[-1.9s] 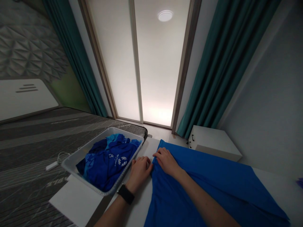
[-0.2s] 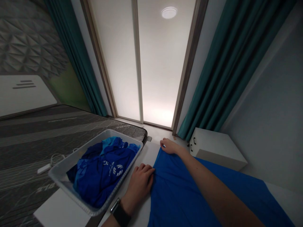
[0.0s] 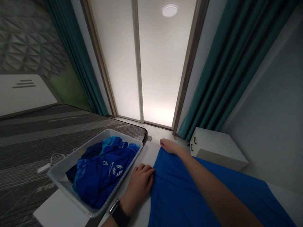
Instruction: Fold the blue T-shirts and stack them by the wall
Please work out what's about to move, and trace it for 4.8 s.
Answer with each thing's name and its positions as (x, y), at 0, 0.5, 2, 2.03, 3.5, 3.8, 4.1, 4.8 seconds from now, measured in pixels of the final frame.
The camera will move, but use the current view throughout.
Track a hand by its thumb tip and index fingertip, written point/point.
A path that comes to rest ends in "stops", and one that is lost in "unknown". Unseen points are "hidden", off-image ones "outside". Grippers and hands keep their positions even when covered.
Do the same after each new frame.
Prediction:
blue T-shirt with white marathon print: (208, 194) (208, 194) (205, 198) (205, 197) (210, 203) (209, 205) (204, 203) (199, 203)
left hand: (151, 175)/(157, 173) (151, 175)/(157, 172) (161, 145)/(160, 146) (161, 144)/(159, 146) (178, 160)/(176, 150) (173, 157)/(169, 147) stops
right hand: (162, 145)/(161, 146) (164, 145)/(161, 147) (188, 154)/(185, 152) (188, 154)/(185, 153) (182, 166)/(184, 155) (185, 166)/(187, 155) (203, 171)/(203, 160) (244, 182)/(242, 171)

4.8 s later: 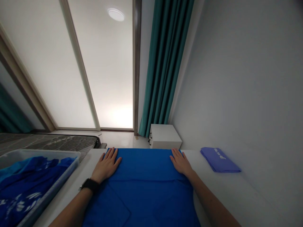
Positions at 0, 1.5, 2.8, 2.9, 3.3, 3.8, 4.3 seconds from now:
blue T-shirt with white marathon print: (143, 188) (145, 185) (144, 221) outside outside outside outside
left hand: (119, 159)/(117, 150) (110, 146)/(108, 148) (81, 172)/(83, 170) (71, 199)/(75, 193) (71, 219)/(71, 226) (76, 219)/(75, 215) (78, 220)/(78, 217)
right hand: (171, 157)/(172, 150) (181, 147)/(180, 147) (202, 167)/(201, 167) (206, 182)/(204, 181) (206, 202)/(204, 206) (207, 202)/(203, 192) (205, 203)/(201, 193)

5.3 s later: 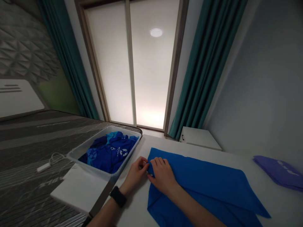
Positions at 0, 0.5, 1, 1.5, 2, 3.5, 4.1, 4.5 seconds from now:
blue T-shirt with white marathon print: (196, 188) (196, 186) (193, 184) (195, 184) (196, 185) (192, 190) (193, 192) (191, 193)
left hand: (150, 164)/(148, 164) (152, 154)/(150, 147) (154, 149)/(156, 150) (150, 150)/(154, 150) (149, 150)/(153, 150) (153, 148)/(154, 149) stops
right hand: (149, 174)/(150, 166) (161, 145)/(160, 146) (167, 138)/(165, 139) (154, 165)/(153, 164) (154, 174)/(152, 175) (184, 174)/(178, 174) (197, 178)/(191, 176) (206, 175)/(199, 173)

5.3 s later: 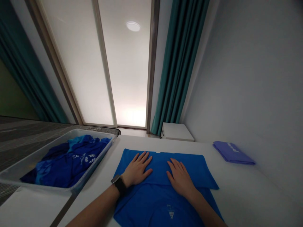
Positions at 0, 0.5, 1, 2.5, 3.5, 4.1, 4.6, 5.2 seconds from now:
blue T-shirt with white marathon print: (165, 186) (164, 185) (160, 184) (156, 183) (156, 183) (161, 185) (163, 184) (163, 179)
right hand: (167, 170)/(168, 161) (164, 162)/(166, 153) (204, 171)/(201, 166) (217, 184)/(209, 177) (198, 167)/(194, 157) (195, 166)/(194, 157) (177, 160)/(175, 152) (187, 157)/(187, 157)

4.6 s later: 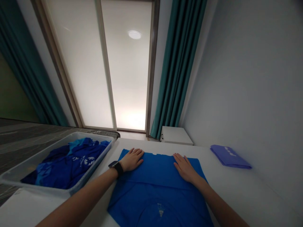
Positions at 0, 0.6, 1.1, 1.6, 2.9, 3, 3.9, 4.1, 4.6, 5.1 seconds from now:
blue T-shirt with white marathon print: (160, 187) (160, 182) (160, 178) (159, 170) (159, 170) (160, 172) (159, 161) (159, 161) (159, 152) (157, 169)
left hand: (143, 160)/(146, 153) (133, 154)/(135, 152) (130, 152)/(131, 151) (135, 144)/(135, 142) (116, 184)/(120, 180) (116, 180)/(119, 177) (133, 142)/(134, 142) (133, 140)/(133, 140) (131, 136)/(129, 137) (117, 181)/(119, 177)
right hand: (175, 163)/(173, 155) (184, 160)/(184, 160) (186, 160)/(185, 160) (182, 148)/(180, 149) (201, 193)/(196, 187) (203, 190)/(198, 185) (184, 146)/(181, 145) (184, 144)/(183, 142) (190, 144)/(189, 143) (197, 188)/(194, 184)

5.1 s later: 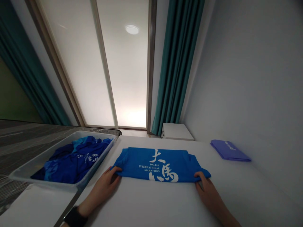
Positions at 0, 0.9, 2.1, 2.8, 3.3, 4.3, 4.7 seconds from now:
blue T-shirt with white marathon print: (158, 165) (158, 166) (166, 177) (159, 167) (159, 165) (160, 167) (161, 163)
right hand: (197, 181)/(195, 178) (199, 179)/(197, 175) (237, 157)/(240, 156) (186, 142)/(186, 143) (172, 148)/(172, 144) (182, 149)/(183, 143) (163, 176)/(162, 162)

